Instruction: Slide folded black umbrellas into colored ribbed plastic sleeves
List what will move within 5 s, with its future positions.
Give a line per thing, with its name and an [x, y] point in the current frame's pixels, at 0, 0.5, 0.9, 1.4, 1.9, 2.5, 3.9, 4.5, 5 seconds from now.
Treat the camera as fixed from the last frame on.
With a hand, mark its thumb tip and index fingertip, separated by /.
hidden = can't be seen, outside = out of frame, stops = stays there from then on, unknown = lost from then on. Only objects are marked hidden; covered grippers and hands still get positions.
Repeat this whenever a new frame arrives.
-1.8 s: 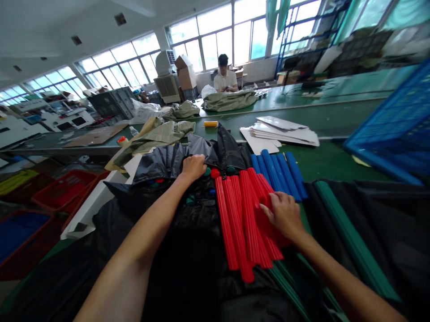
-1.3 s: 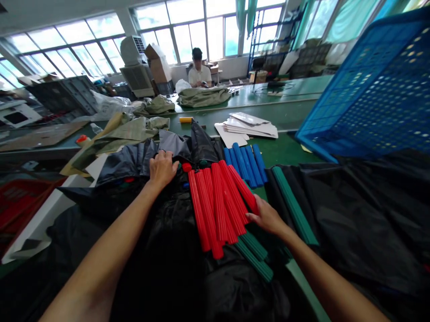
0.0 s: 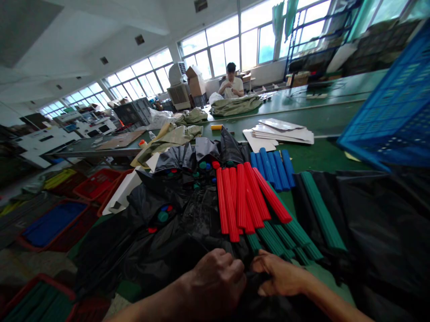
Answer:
black fabric bag: [202, 259] [256, 268] [244, 225] [224, 215] [236, 234] [251, 215] [197, 153] [196, 145] [194, 144]
left hand: [242, 288]/[237, 289] [241, 230]/[237, 231] [250, 221]/[242, 208] [244, 249]/[241, 238] [218, 243]/[230, 219] [222, 235]/[229, 230] [176, 132]/[171, 133] [194, 155]/[196, 147] [191, 153]/[193, 153]
right hand: [264, 296]/[267, 288] [346, 292]/[325, 277] [275, 226]/[279, 236] [258, 219]/[248, 226] [253, 238]/[251, 231] [257, 240]/[259, 226] [236, 182]/[237, 188] [258, 192]/[265, 188] [279, 205]/[281, 205]

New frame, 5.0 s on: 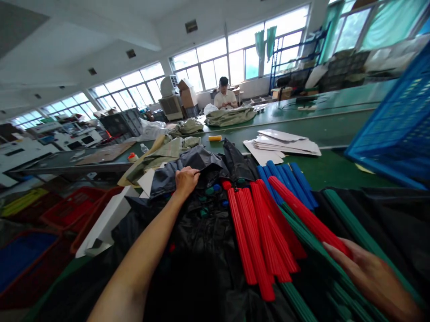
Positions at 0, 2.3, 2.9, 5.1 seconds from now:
red ribbed plastic bundle: [309, 217] [200, 186] stops
green ribbed plastic bundle: [363, 240] hidden [216, 189] [210, 182]

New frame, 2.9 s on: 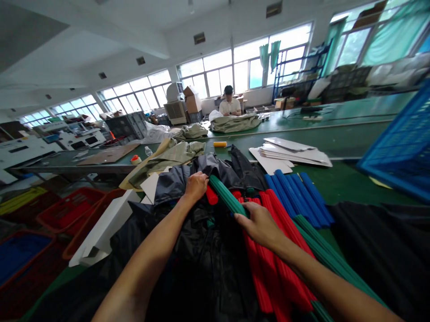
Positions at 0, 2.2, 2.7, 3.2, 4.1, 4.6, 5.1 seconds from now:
green ribbed plastic bundle: [228, 199] [220, 191] [220, 191] [220, 191] [215, 187] stops
blue ribbed plastic bundle: [316, 197] hidden [259, 226] [233, 193] [219, 184] [217, 179] [223, 185]
left hand: [208, 179]/[208, 180] [207, 177]/[208, 176] [209, 174]/[210, 175] [213, 177]/[212, 178] [217, 172]/[216, 176] [209, 181]/[207, 180] [260, 313]/outside

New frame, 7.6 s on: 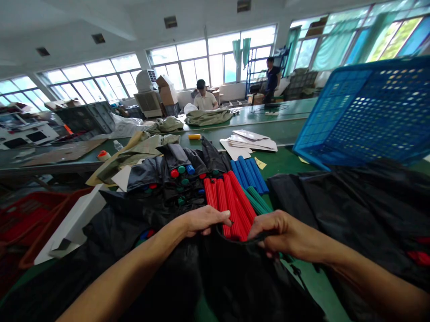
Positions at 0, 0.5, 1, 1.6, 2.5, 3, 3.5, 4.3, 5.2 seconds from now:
black fabric bag: [239, 273] [211, 169] [167, 140] [172, 154] [176, 156] [174, 158] [175, 155] [169, 154] [168, 154]
green ribbed plastic bundle: [261, 200] [261, 200] [261, 200] [261, 200] [261, 200] [273, 215] [237, 174] [191, 178] [186, 177]
left hand: [230, 215]/[230, 230] [190, 154]/[192, 154] [161, 163]/[163, 164] [160, 165]/[161, 168] [175, 172]/[175, 172] [168, 175]/[168, 173] [175, 169]/[176, 168] [178, 167]/[180, 166] [168, 167]/[171, 167]
right hand: [262, 251]/[254, 251] [216, 131]/[220, 137] [184, 155]/[186, 155] [185, 168]/[185, 160] [216, 176]/[221, 165] [273, 218]/[278, 224] [251, 191]/[254, 194] [189, 177]/[193, 182] [189, 176]/[188, 183]

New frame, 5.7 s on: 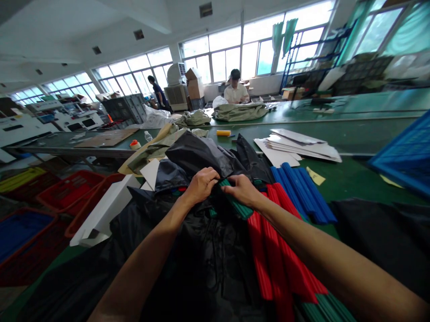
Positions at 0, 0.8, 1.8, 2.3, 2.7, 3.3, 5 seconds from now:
black fabric bag: [200, 157] [202, 156] [207, 151] [209, 151] [203, 150] [201, 151] [204, 150]
green ribbed plastic bundle: [236, 200] [216, 193] [211, 177] stops
blue ribbed plastic bundle: hidden [299, 188] [299, 188] [308, 186] [289, 189] [247, 196] [221, 173]
left hand: [215, 180]/[219, 183] [204, 172]/[206, 174] [204, 172]/[203, 172] [203, 169]/[203, 168] [205, 165]/[205, 165] [209, 165]/[210, 165] [207, 163]/[207, 162]
right hand: [222, 188]/[224, 189] [221, 195]/[224, 202] [277, 181]/[281, 181] [308, 198]/[311, 208] unknown

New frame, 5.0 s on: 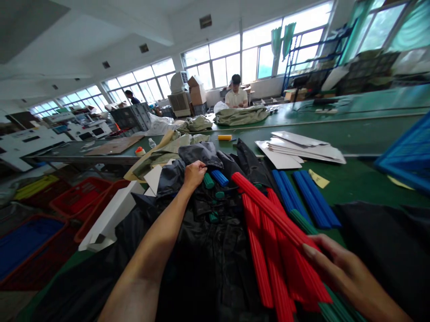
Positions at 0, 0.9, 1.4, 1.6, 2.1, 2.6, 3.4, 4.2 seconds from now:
black fabric bag: [202, 157] [199, 156] [193, 158] stops
green ribbed plastic bundle: [208, 181] hidden hidden [207, 174] [207, 170] stops
blue ribbed plastic bundle: [220, 178] hidden hidden [214, 170] [213, 165] stops
left hand: [205, 169]/[206, 168] [204, 169]/[204, 172] [196, 179]/[198, 181] [195, 184]/[196, 184] [219, 220]/[217, 214] outside unknown

